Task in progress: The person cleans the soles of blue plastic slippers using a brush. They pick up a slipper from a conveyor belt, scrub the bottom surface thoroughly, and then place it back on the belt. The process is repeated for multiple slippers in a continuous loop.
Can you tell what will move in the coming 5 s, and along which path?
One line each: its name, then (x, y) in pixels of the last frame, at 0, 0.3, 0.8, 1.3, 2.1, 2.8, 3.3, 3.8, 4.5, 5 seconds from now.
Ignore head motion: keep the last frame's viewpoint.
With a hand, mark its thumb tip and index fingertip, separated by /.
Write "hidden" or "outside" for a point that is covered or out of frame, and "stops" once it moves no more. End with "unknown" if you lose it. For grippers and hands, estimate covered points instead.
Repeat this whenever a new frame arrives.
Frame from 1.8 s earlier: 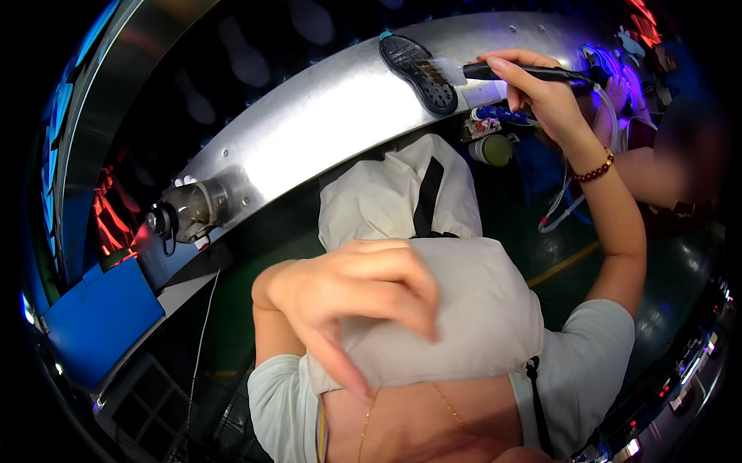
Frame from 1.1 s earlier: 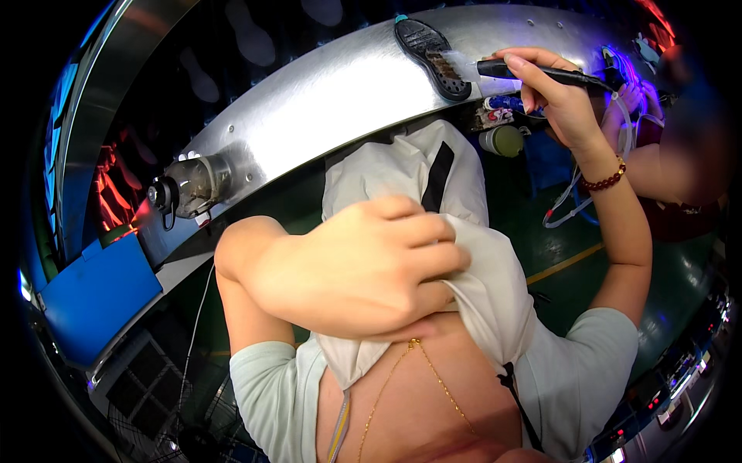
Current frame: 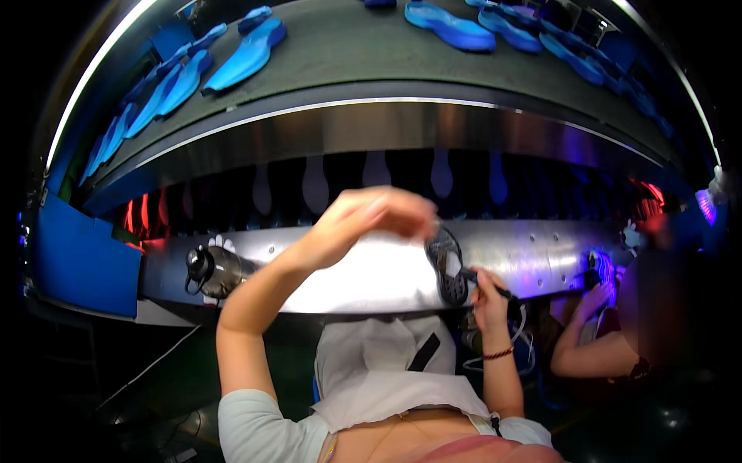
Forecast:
black-handled brush with tube: (481, 281) (473, 282) (488, 283) (480, 273) (427, 322) (438, 301) (437, 305) (446, 296) (441, 320) (450, 338)
blue slipper sole: (450, 25) (450, 25) (358, 103) (391, 280) (381, 260) (402, 277) (357, 241) (342, 233) (417, 227) (421, 305)
left hand: (371, 211)/(416, 228) (495, 44)/(479, 18) (307, 120)/(312, 102) (371, 275)/(404, 271) (343, 242)/(398, 243) (354, 254)/(411, 249) (307, 246)/(383, 216) (282, 239)/(358, 199) (362, 261)/(393, 238) (398, 285)/(413, 293)
right hand: (481, 274)/(474, 268) (468, 276)/(464, 268) (488, 281)/(488, 273) (480, 273)/(476, 263) (410, 315)/(410, 306) (425, 295)/(420, 284) (431, 316)/(425, 301) (439, 310)/(435, 294) (428, 334)/(420, 319) (443, 344)/(434, 336)

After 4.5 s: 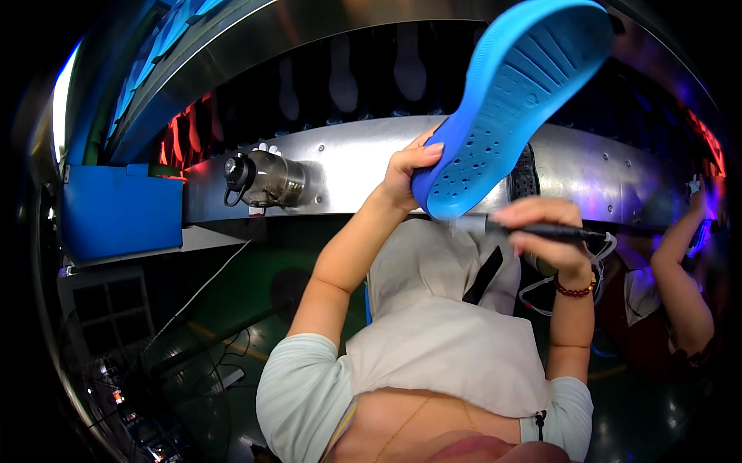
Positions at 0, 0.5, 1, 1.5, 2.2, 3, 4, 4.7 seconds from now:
black-handled brush with tube: (524, 229) (531, 253) (539, 229) (546, 244) (508, 206) (512, 242) (517, 217) (522, 259)
blue slipper sole: (504, 106) (503, 207) (482, 189) (424, 147) (438, 170) (406, 119) (484, 96) (497, 204)
left hand: (432, 148)/(468, 124) (474, 180)/(488, 194) (425, 162)/(455, 173) (370, 126)/(413, 120) (376, 130)/(455, 123) (323, 92)/(423, 67) (400, 109)/(456, 100) (477, 178)/(482, 189)
right hand: (507, 245)/(501, 224) (521, 259)/(513, 248) (534, 244)/(526, 229) (528, 247)/(528, 226) (484, 225)/(480, 208) (506, 246)/(499, 230) (500, 232)/(494, 215) (515, 257)/(500, 251)

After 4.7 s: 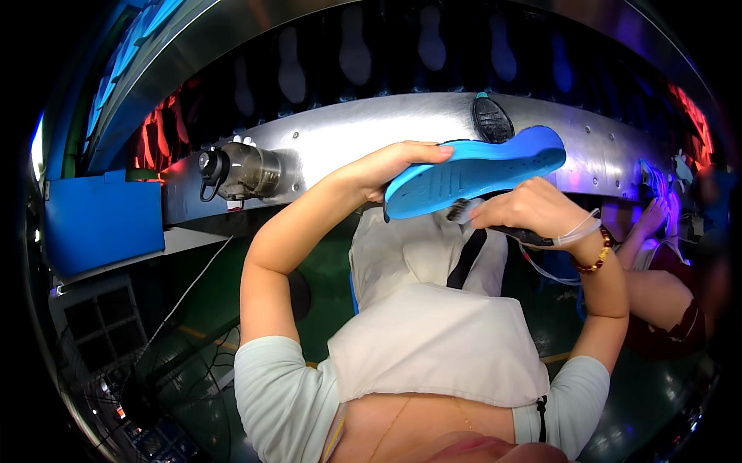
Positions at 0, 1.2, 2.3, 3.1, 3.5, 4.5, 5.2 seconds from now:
black-handled brush with tube: (504, 227) (499, 107) (538, 154) (544, 158) (550, 161) (463, 137) (501, 134)
blue slipper sole: (475, 174) (445, 134) outside outside outside hidden hidden
blue slipper sole: hidden hidden hidden outside outside (441, 145) (438, 137)
left hand: (453, 148)/(458, 160) (413, 126)/(439, 132) unknown
right hand: (497, 225)/(482, 220) (488, 106)/(491, 99) (533, 154)/(532, 139) (538, 155)/(535, 145) (550, 158)/(547, 147) (447, 134)/(446, 119) (483, 151)/(474, 134)

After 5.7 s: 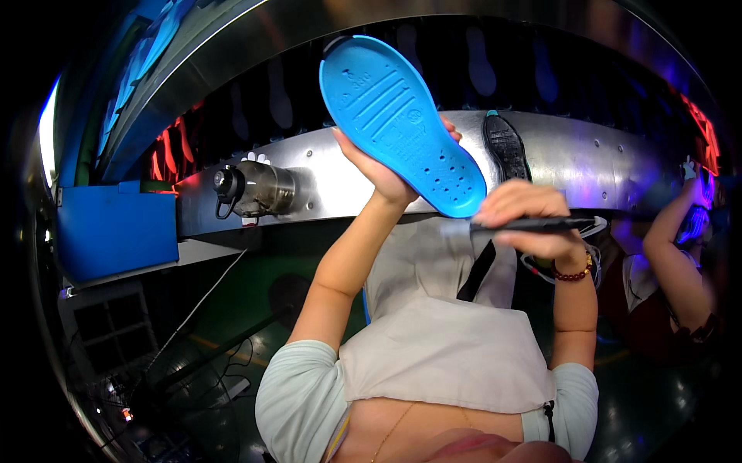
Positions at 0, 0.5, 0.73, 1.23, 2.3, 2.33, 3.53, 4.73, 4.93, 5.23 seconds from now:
black-handled brush with tube: (519, 225) (510, 217) (504, 185) (511, 242) (507, 197) (501, 191) (488, 208) (542, 219) (542, 203) (531, 163)
blue slipper sole: (401, 127) (400, 114) (417, 99) (495, 158) (427, 168) (433, 174) (437, 117) (473, 196) (469, 188) (473, 163)
left hand: (330, 134)/(425, 101) (323, 121)/(419, 87) (364, 122)/(444, 92) (442, 148)/(474, 157) (364, 125)/(437, 118) (374, 130)/(446, 125) (380, 137)/(434, 112) (459, 166)/(466, 176) (448, 162)/(457, 169) (435, 147)/(465, 156)
right hand: (498, 227)/(491, 215) (499, 225)/(491, 208) (502, 193)/(493, 174) (495, 250)/(482, 238) (509, 217)/(503, 195) (498, 205)/(493, 184) (486, 221)/(479, 201) (519, 230)/(507, 219) (531, 216)/(519, 201) (527, 165)/(516, 157)

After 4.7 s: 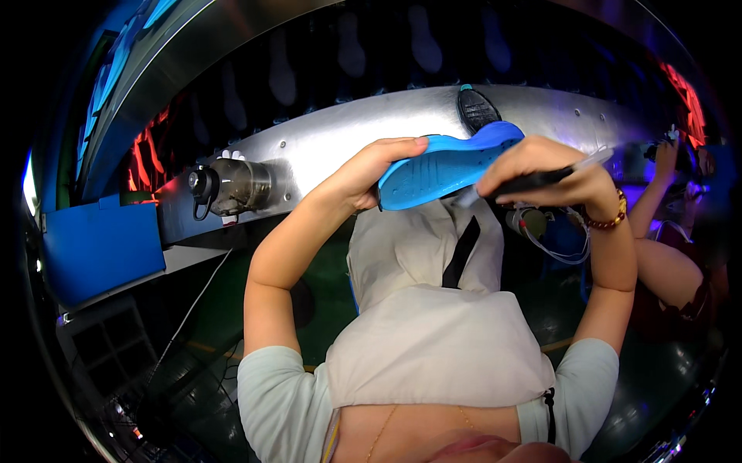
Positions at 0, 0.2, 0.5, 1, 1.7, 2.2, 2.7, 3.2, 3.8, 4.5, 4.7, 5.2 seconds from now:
black-handled brush with tube: (519, 184) (518, 168) (503, 130) (489, 200) (534, 166) (497, 145) (500, 154) (494, 149) stops
blue slipper sole: (446, 167) (442, 159) (444, 134) (434, 120) hidden hidden hidden hidden hidden hidden hidden hidden
left hand: (429, 137)/(438, 148) (417, 135)/(428, 142) (403, 122)/(436, 128) (388, 115)/(410, 116) outside outside outside outside outside outside outside outside
right hand: (497, 197)/(483, 187) (507, 182)/(494, 168) (499, 132)/(487, 125) (491, 189)/(479, 184) (547, 165)/(538, 158) (509, 141)/(499, 136) (502, 146)/(497, 140) (500, 145)/(491, 138) (501, 146)/(490, 139) (499, 146)/(489, 139) stops

